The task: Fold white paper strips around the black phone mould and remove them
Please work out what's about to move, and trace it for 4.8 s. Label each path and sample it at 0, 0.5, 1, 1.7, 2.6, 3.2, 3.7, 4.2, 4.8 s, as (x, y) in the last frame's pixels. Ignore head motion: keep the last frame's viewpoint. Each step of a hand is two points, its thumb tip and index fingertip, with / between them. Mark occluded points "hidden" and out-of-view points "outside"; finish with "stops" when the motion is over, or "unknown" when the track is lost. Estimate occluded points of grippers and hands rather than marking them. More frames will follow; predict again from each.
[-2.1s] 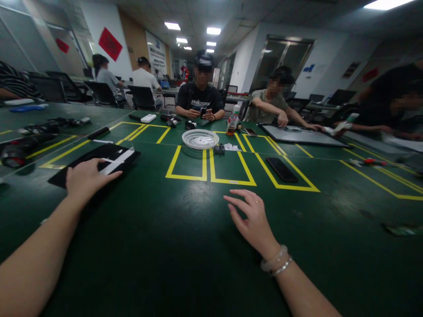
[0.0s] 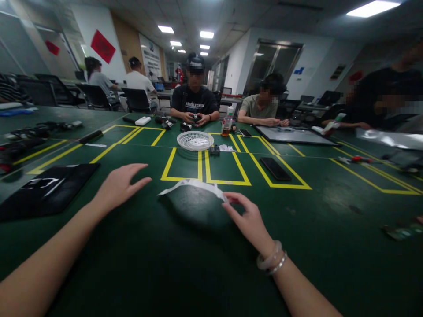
black rectangular mould plate: (51, 189) hidden hidden (195, 212) (192, 210) (178, 193) (73, 174) (53, 186) (55, 189)
white flat strip: (193, 183) (249, 176) (250, 186) (243, 182) (177, 220) (164, 205) (83, 177) (74, 184) (116, 176)
right hand: (224, 205)/(223, 196) (251, 187)/(249, 186) (252, 187)/(249, 186) (247, 187)/(243, 183) (209, 230)/(205, 226) (223, 210)/(215, 198) (219, 215)/(212, 209) (218, 218)/(213, 214) (219, 217)/(211, 208)

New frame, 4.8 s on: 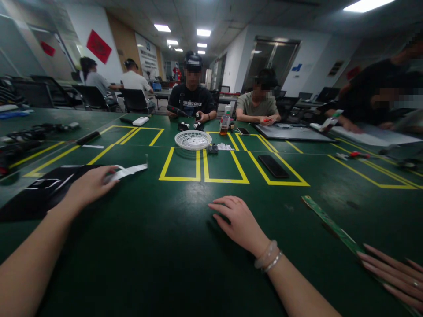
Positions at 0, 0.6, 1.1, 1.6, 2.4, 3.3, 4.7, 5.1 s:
black rectangular mould plate: (46, 191) (46, 191) hidden hidden (191, 212) (187, 210) (50, 186) (51, 189)
white flat strip: (114, 176) (180, 211) (241, 181) (247, 183) (239, 176) (175, 221) (70, 186) (77, 186)
left hand: (116, 180)/(118, 171) (174, 214)/(183, 203) unknown
right hand: (217, 215)/(209, 207) (210, 223)/(205, 217) (246, 184)/(243, 181) (251, 187)/(246, 183) (240, 188)/(240, 177) (220, 212)/(208, 203) (222, 210)/(217, 204) (222, 210)/(216, 203)

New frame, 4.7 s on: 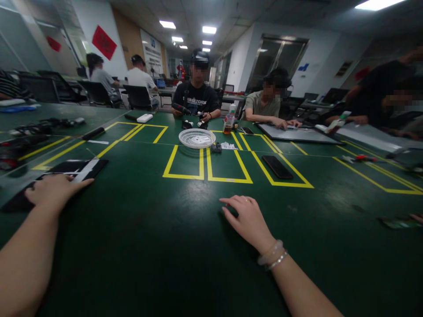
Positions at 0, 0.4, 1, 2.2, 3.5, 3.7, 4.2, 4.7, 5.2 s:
black rectangular mould plate: (58, 180) (59, 182) (59, 182) (61, 180) (196, 208) (195, 207) (195, 207) (185, 201) (109, 165)
white flat strip: (76, 180) (82, 180) (179, 204) (255, 173) (236, 172) (194, 182) (179, 215) (171, 210) (107, 174)
left hand: (93, 177)/(69, 190) (96, 178)/(83, 180) (176, 206)/(185, 198) (96, 182)/(66, 189) (189, 236)/(198, 206) (189, 233)/(194, 220) (190, 233)/(197, 199) (181, 225)/(190, 192) (123, 175)/(104, 154)
right hand: (226, 208)/(220, 203) (225, 208)/(219, 202) (211, 226)/(210, 216) (257, 183)/(253, 183) (237, 190)/(234, 183) (218, 212)/(212, 205) (216, 218)/(211, 208) (229, 202)/(223, 197) (229, 201)/(224, 198)

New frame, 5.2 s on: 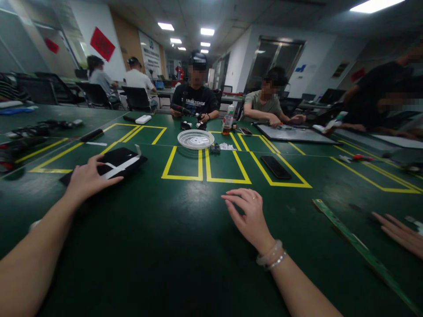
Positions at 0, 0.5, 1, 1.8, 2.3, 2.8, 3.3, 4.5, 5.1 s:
black rectangular mould plate: (107, 167) (62, 182) (60, 184) (60, 184) (62, 182) (129, 196) (196, 210) (194, 208) (106, 167)
white flat strip: (106, 176) (74, 182) (75, 196) (182, 207) (242, 170) (248, 187) (245, 176) (179, 216) (104, 175)
left hand: (121, 177)/(102, 156) (93, 177)/(81, 183) (94, 182)/(80, 184) (178, 211)/(193, 200) (104, 172)/(90, 172) unknown
right hand: (228, 202)/(222, 199) (229, 201)/(223, 199) (229, 202)/(223, 200) (212, 221)/(206, 218) (249, 184)/(249, 179) (252, 183)/(250, 180) (247, 185)/(245, 178) (228, 204)/(220, 194) (222, 208)/(221, 213)

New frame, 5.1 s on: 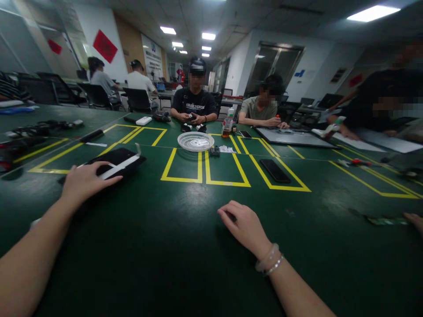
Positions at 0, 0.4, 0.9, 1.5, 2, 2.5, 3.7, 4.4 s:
black rectangular mould plate: (106, 168) (59, 180) (60, 184) (60, 184) (60, 184) (63, 181) (189, 204) (188, 206)
white flat strip: (103, 176) (69, 181) (74, 188) (174, 202) (194, 183) (244, 189) (177, 207) (176, 215)
left hand: (121, 176)/(111, 167) (90, 178)/(67, 183) (105, 179)/(109, 186) (167, 203)/(176, 196) (146, 180)/(140, 162) (96, 181)/(80, 184) (192, 247)/(199, 232) (188, 230)/(195, 200)
right hand: (221, 211)/(220, 216) (219, 213)/(227, 224) (219, 214)/(227, 225) (211, 226)/(203, 209) (227, 204)/(224, 193) (246, 193)/(243, 189) (220, 218)/(205, 213) (223, 209)/(216, 199)

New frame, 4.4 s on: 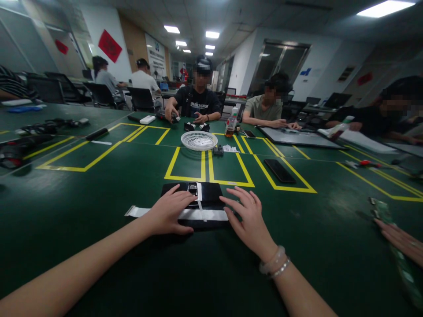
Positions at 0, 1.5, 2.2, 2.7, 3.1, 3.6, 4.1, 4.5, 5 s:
black rectangular mould plate: (192, 205) (83, 174) (84, 178) (84, 178) (84, 177) (99, 174) (188, 204) (194, 211) (191, 209)
white flat strip: (180, 214) (92, 188) (182, 212) (190, 202) (242, 183) (255, 186) (254, 187) (239, 176) (177, 219)
left hand: (192, 230)/(199, 199) (106, 184)/(92, 188) (176, 215)/(183, 206) (171, 198)/(171, 183) (114, 178)/(95, 170) (120, 175)/(100, 167) (181, 229)/(190, 197) (186, 240)/(197, 206) (187, 229)/(188, 229)
right hand: (228, 209)/(220, 199) (226, 215)/(220, 204) (212, 234)/(207, 207) (216, 223)/(211, 206) (248, 189)/(244, 186) (259, 191)/(254, 193) (257, 191)/(252, 190) (242, 193)/(238, 185) (215, 230)/(206, 225)

